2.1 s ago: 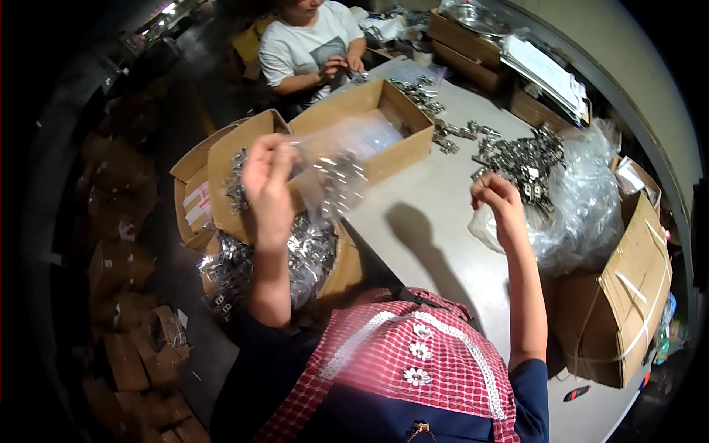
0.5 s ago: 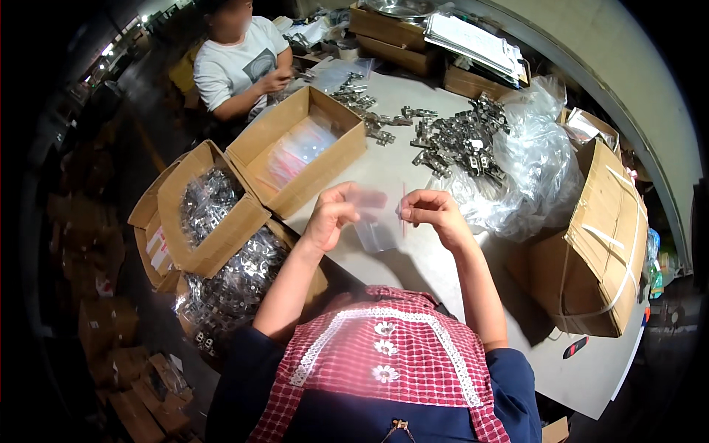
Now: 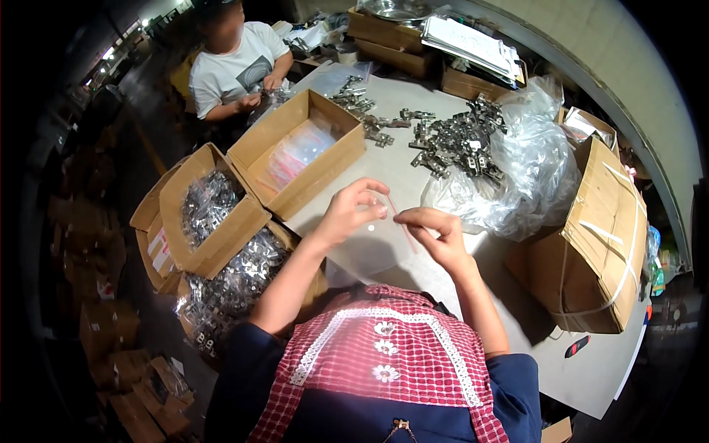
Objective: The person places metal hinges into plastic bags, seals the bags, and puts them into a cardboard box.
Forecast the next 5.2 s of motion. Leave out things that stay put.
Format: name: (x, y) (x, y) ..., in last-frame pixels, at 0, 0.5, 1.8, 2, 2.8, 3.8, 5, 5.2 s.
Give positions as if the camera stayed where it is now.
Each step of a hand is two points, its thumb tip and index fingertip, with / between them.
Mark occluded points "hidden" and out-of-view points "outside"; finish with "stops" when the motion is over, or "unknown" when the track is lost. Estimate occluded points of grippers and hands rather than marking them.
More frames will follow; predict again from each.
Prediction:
clear plastic zip bag: (374, 235) (381, 242) (393, 212) (347, 184) (394, 218) (385, 200) stops
metal hinge: hidden hidden hidden (446, 174) (409, 230) (392, 197) stops
metal hinge: hidden hidden hidden hidden hidden (444, 152) (415, 226) (426, 224)
left hand: (385, 212)/(386, 194) (390, 220)/(395, 198) (375, 215)/(368, 212) (352, 198)/(351, 193) (389, 222)/(391, 212) (375, 227)/(367, 200) (362, 227)/(355, 224) (363, 229)/(356, 227)
right hand: (410, 227)/(401, 217) (405, 238)/(405, 244) (413, 206)/(415, 194) (442, 181)/(451, 172) (415, 239)/(426, 237) (432, 162)/(445, 152) (433, 224)/(438, 220) (441, 233)/(442, 225)

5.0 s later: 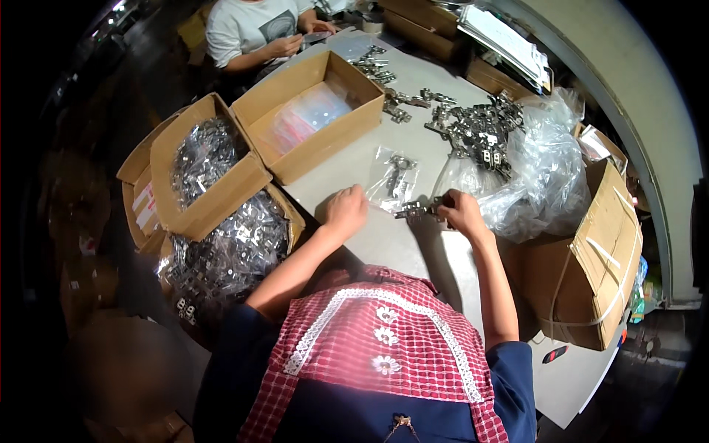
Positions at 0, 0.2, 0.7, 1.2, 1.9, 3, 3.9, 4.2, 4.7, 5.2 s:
clear plastic zip bag: (392, 179) (389, 182) (389, 184) (383, 190) (402, 192) (210, 156) (201, 161) hidden hidden hidden
metal hinge: (397, 175) (393, 175) (393, 179) (378, 185) hidden hidden hidden hidden hidden hidden
metal hinge: (419, 209) (434, 209) (407, 225) (391, 190) hidden hidden hidden hidden hidden hidden
clear plastic zip bag: hidden hidden hidden hidden hidden hidden (309, 120) (331, 111) (406, 191) (401, 223)
left hand: (363, 202)/(357, 198) (364, 204)/(357, 201) (380, 216)/(373, 214) (379, 226)/(375, 225) (376, 190)/(382, 187) (188, 133)/(187, 130) (306, 126)/(297, 131) (315, 105)/(316, 120) (406, 174)/(402, 179) (421, 194)/(420, 184)
right hand: (438, 210)/(443, 206) (448, 222)/(450, 213) (430, 229)/(430, 229) (399, 224)/(392, 215) (427, 211)/(427, 190) (450, 171)/(452, 171) (422, 207)/(419, 205) (409, 208)/(408, 206) (425, 190)/(426, 195) (423, 227)/(424, 230)

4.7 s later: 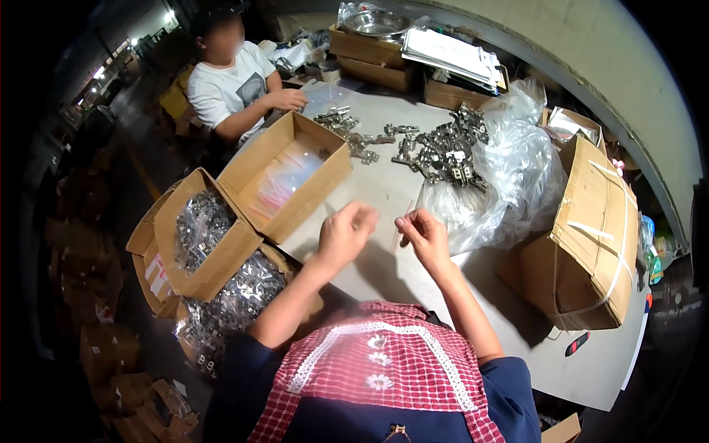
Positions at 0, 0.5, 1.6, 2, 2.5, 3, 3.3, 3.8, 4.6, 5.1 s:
clear plastic zip bag: (382, 227) (384, 258) (394, 233) (342, 216) (346, 219) (359, 226) (371, 232) (385, 230) (370, 218) (370, 217)
metal hinge: hidden hidden hidden (449, 169) (398, 227) (393, 224) (386, 243) (399, 239) (376, 209) (374, 210)
left hand: (377, 212)/(376, 217) (395, 228)/(393, 218) (378, 236)/(372, 231) (339, 217)/(344, 208) (340, 216)/(339, 217) (343, 224)/(342, 224) (356, 232)/(358, 229) (389, 247)/(396, 239) (376, 245)/(378, 241) (375, 242)/(372, 237)
right hand: (400, 222)/(403, 227) (405, 257)/(407, 259) (412, 223)/(412, 211) (442, 182)/(441, 175) (410, 220)/(412, 210) (414, 234)/(414, 245) (403, 251)/(412, 252) (408, 250)/(418, 254) (396, 228)/(401, 224) (409, 171)/(417, 171)

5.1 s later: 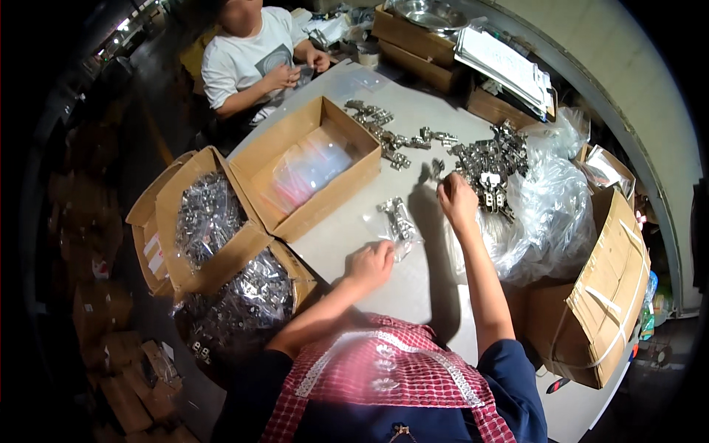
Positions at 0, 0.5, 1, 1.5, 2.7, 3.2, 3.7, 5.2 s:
clear plastic zip bag: (393, 227) (392, 231) (384, 235) (386, 234) (403, 295) (374, 290) (203, 223) (203, 214)
metal hinge: (399, 220) (398, 224) (382, 231) hidden hidden hidden hidden hidden
metal hinge: (438, 172) (410, 270) (395, 242) hidden hidden hidden hidden hidden
left hand: (393, 254)/(392, 248) (382, 260)/(377, 256) (374, 271)/(371, 261) (381, 271)/(381, 256) (401, 292)/(400, 288) (360, 279)/(357, 274) (169, 219)/(172, 217) (388, 237)/(385, 226)
right hand: (443, 187)/(451, 187) (424, 264)/(423, 269) (395, 271)/(391, 268) (413, 255)/(411, 247) (407, 296)/(412, 289) (411, 295)/(411, 291) (417, 249)/(417, 251) (406, 258)/(406, 259)

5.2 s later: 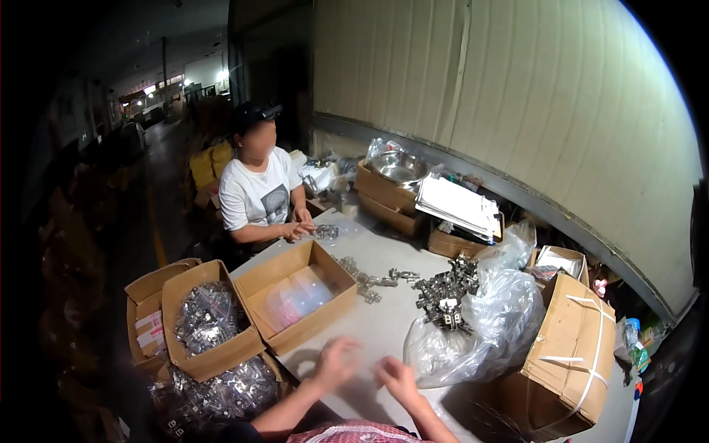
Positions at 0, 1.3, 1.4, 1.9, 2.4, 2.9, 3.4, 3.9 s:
clear plastic zip bag: (363, 374) (383, 401) (383, 387) (367, 361) (354, 355) (336, 344) (335, 357) (346, 367)
metal hinge: hidden hidden hidden hidden (428, 293) (390, 361) (388, 382) (382, 381)
left hand: (357, 351)/(354, 344) (379, 389)/(374, 392) (373, 385)/(369, 385) (355, 361)/(351, 358) (346, 348)/(344, 350) (344, 344)/(342, 340) (341, 360)/(339, 355) (356, 372)/(357, 363)
right hand: (373, 369)/(374, 370) (394, 388)/(394, 392) (401, 385)/(402, 383) (390, 356)/(388, 351) (421, 300)/(425, 298) (401, 364)/(400, 362) (399, 396)/(415, 386) (397, 387)/(401, 390)

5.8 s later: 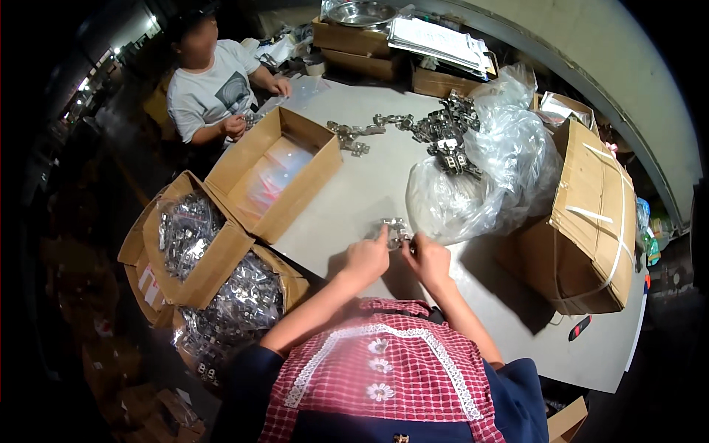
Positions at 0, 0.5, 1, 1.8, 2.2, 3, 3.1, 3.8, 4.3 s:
clear plastic zip bag: (384, 231) (372, 218) (378, 227) (381, 210) (394, 213) (376, 236) stops
metal hinge: (398, 234) (399, 238) (389, 232) (381, 206) (397, 208) (381, 232) stops
metal hinge: hidden hidden hidden hidden hidden (400, 186) (408, 197) (435, 266) (398, 266)
left hand: (383, 250)/(382, 226) (375, 235)/(372, 214) (389, 262)/(385, 239) (368, 239)/(367, 221) (382, 226)/(381, 214) (349, 251)/(347, 245) (349, 265)/(345, 258) (366, 270)/(360, 269) (370, 266)/(362, 265)
right hand: (407, 243)/(418, 247) (413, 244)/(418, 251) (394, 257)/(409, 247) (406, 180)/(407, 159) (419, 153)/(417, 142) (408, 209)/(403, 198) (414, 210)/(413, 195) (438, 252)/(443, 252) (413, 252)/(412, 256)

